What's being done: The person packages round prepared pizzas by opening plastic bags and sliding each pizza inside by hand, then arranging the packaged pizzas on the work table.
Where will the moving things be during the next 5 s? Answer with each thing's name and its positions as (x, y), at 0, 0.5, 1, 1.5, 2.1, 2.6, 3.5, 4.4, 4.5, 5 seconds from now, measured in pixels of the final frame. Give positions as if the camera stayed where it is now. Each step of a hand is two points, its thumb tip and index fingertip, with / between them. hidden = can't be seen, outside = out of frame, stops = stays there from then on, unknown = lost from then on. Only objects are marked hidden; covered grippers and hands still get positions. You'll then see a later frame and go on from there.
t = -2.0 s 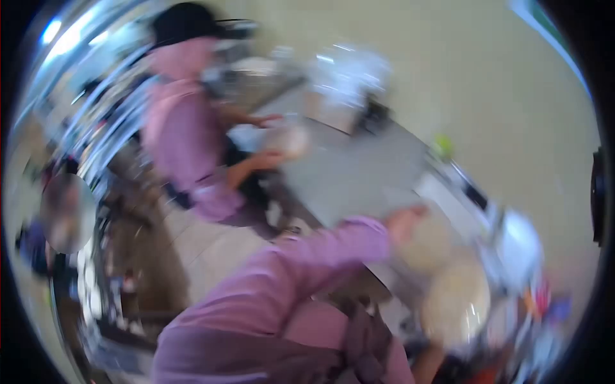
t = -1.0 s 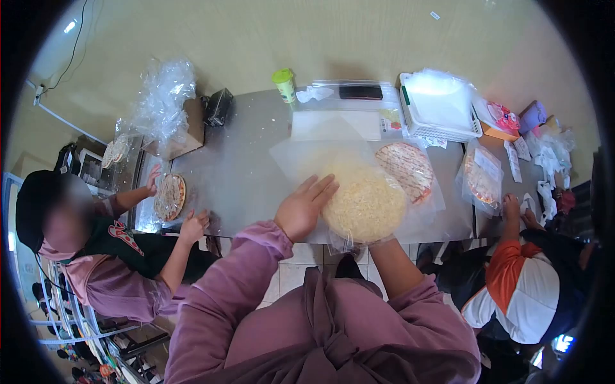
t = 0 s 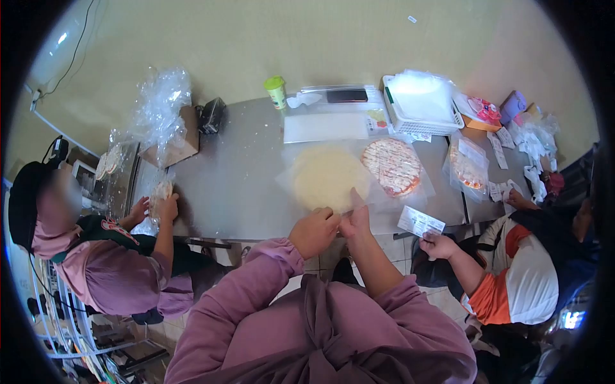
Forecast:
sauce-striped pizza: (161, 199) (161, 199) (161, 199) (161, 199) (161, 199) (161, 199) (161, 199) (248, 184) (249, 183) (243, 180)
clear plastic bag: hidden hidden (424, 90) (430, 92) (268, 234) (274, 243) (236, 306) (255, 286) (257, 293) (252, 310)
left hand: (335, 228)/(334, 223) (298, 212)/(298, 209) (298, 228)/(292, 224) (299, 227)/(296, 224) (263, 225)/(253, 200) (226, 265)/(232, 265) (230, 319)/(222, 313) (249, 315)/(240, 298) (255, 320)/(244, 304) (258, 334)/(242, 320)
right hand: (353, 188)/(343, 182) (334, 219)/(328, 219) (407, 93)/(410, 90) (423, 105)/(426, 108) (336, 199)/(342, 204) (325, 186)/(318, 183) (256, 279)/(252, 278) (268, 177)/(272, 176) (266, 174)/(272, 175) (252, 171)/(251, 165)

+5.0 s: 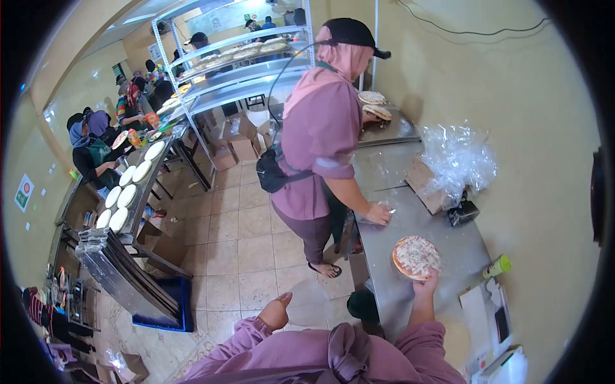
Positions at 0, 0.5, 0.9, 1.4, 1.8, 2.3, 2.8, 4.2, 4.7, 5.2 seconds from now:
sauce-striped pizza: (417, 258) (424, 273) hidden hidden hidden hidden hidden (453, 333) (455, 382) (451, 381)
clear plastic bag: (309, 305) (322, 283) (382, 285) (482, 325) (477, 344) (473, 344) (466, 351) (459, 337) (454, 382) (448, 382)
left hand: (281, 311)/(292, 293) (284, 290)/(305, 268) (343, 278)/(377, 255) (465, 308)/(491, 302) (464, 329)/(487, 336) (463, 330)/(488, 337) (444, 345)/(459, 354) (418, 364)/(420, 361) (422, 377)/(421, 376) (439, 362)/(440, 361)
right hand: (430, 267)/(431, 261) (437, 289)/(443, 275) unknown

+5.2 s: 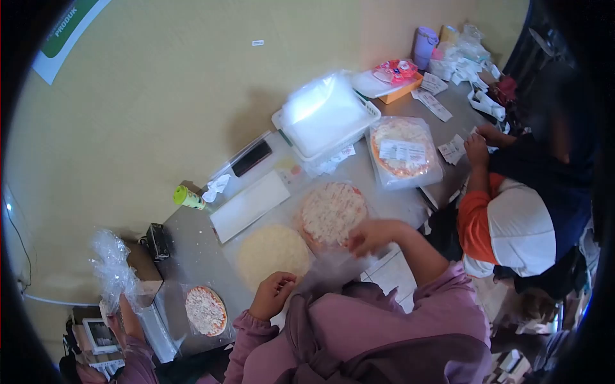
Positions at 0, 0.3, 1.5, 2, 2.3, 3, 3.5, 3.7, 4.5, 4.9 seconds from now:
clear plastic bag: (322, 110) (314, 112) outside outside outside outside outside outside outside outside
left hand: (293, 285)/(294, 279) (268, 291)/(270, 287) outside/(236, 371) outside outside outside outside outside outside outside
right hand: (356, 255)/(355, 253) (315, 126)/(316, 116) outside (219, 351)/(214, 347) outside outside (253, 380)/(240, 377) (257, 375)/(247, 370) (213, 306)/(216, 299) (201, 307)/(199, 302)

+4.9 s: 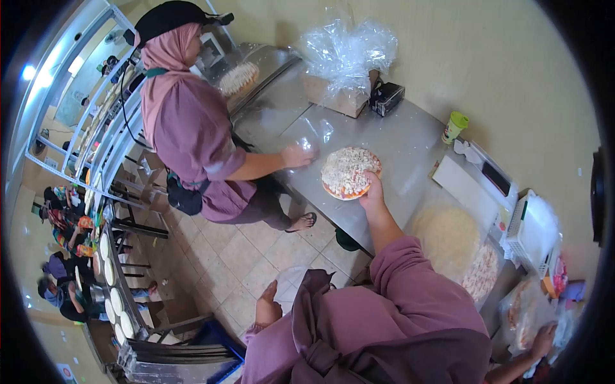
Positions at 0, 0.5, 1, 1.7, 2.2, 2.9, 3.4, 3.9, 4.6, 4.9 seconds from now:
sauce-striped pizza: (351, 173) (359, 176) hidden hidden hidden (456, 268) (469, 268) (484, 278) (522, 310) (522, 310)
clear plastic bag: (291, 286) (280, 284) (313, 257) (454, 249) (460, 257) (463, 267) (471, 267) (481, 278) (520, 312) (520, 312)
clear plastic bag: hidden hidden hidden hidden hidden hidden hidden (550, 244) (541, 228) (540, 225)
left hand: (274, 303)/(275, 283) (261, 298)/(259, 276) (269, 257)/(277, 222) (448, 237)/(474, 224) (430, 264)/(460, 266) (428, 292)/(428, 288) (431, 319)/(434, 314) (433, 302)/(437, 297) (423, 252)/(425, 245) (403, 256)/(404, 249)
right hand: (365, 172)/(363, 166) (376, 180)/(373, 168) unknown

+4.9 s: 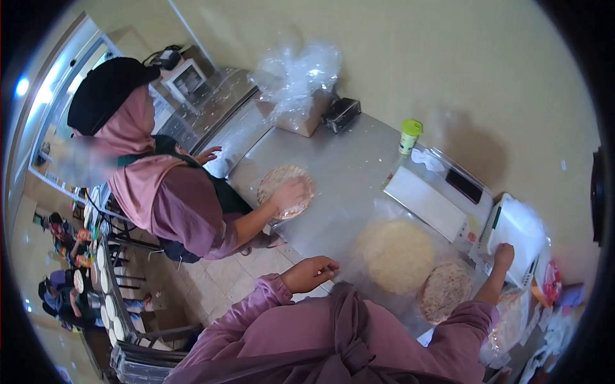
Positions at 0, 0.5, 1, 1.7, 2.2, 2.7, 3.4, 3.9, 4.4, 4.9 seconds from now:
sauce-striped pizza: (285, 191) (285, 191) (285, 191) (285, 191) (285, 191) (285, 191) (285, 191) (284, 192) (294, 215) (291, 212)
clear plastic bag: (519, 233) (327, 295) (216, 294) (182, 310) (206, 299) (234, 281) (242, 281) (232, 287) (235, 292) (238, 287)
left hand: (332, 274)/(336, 267) (291, 267)/(287, 234) (224, 278)/(229, 278) (226, 297)/(217, 291) (228, 279)/(225, 281) (245, 283)/(251, 272) (225, 296)/(231, 280) (218, 303)/(223, 287) stops
right hand: (502, 244)/(501, 249) (349, 266)/(353, 268) (289, 278)/(289, 283) (210, 280)/(217, 277) (245, 273)/(250, 271) (261, 262)/(262, 261) (278, 230)/(278, 233) (273, 222)/(274, 223) (325, 234)/(320, 243) (309, 203)/(294, 196)

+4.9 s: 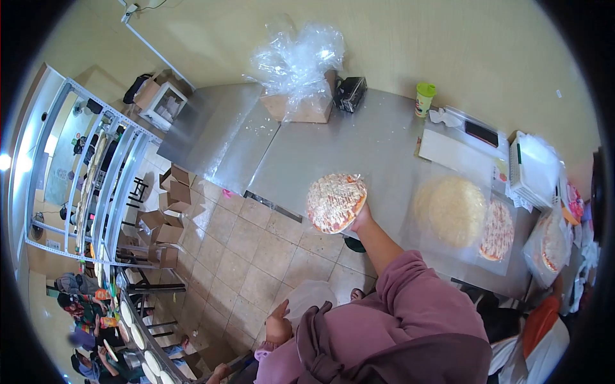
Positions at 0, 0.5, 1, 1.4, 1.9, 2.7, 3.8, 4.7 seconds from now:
sauce-striped pizza: (336, 202) (336, 199) (421, 232) (477, 269) (481, 249) (492, 229) (467, 223) (509, 232)
clear plastic bag: (310, 299) (283, 298) (280, 250) (429, 179) (489, 196) (488, 200) (469, 224) (505, 235)
left hand: (284, 321)/(287, 302) (262, 320)/(258, 297) (254, 272)/(247, 237) (389, 182)/(412, 144) (457, 185)/(486, 169) (464, 205)/(471, 198) (451, 288)/(452, 284) (441, 257)/(443, 252)
right hand: (353, 187)/(335, 184) (358, 184)/(338, 180) (470, 225)/(457, 201) (513, 263)/(508, 244) (516, 232)/(509, 212) (514, 222)/(508, 203) (493, 237)/(485, 215) (521, 249)/(519, 228)

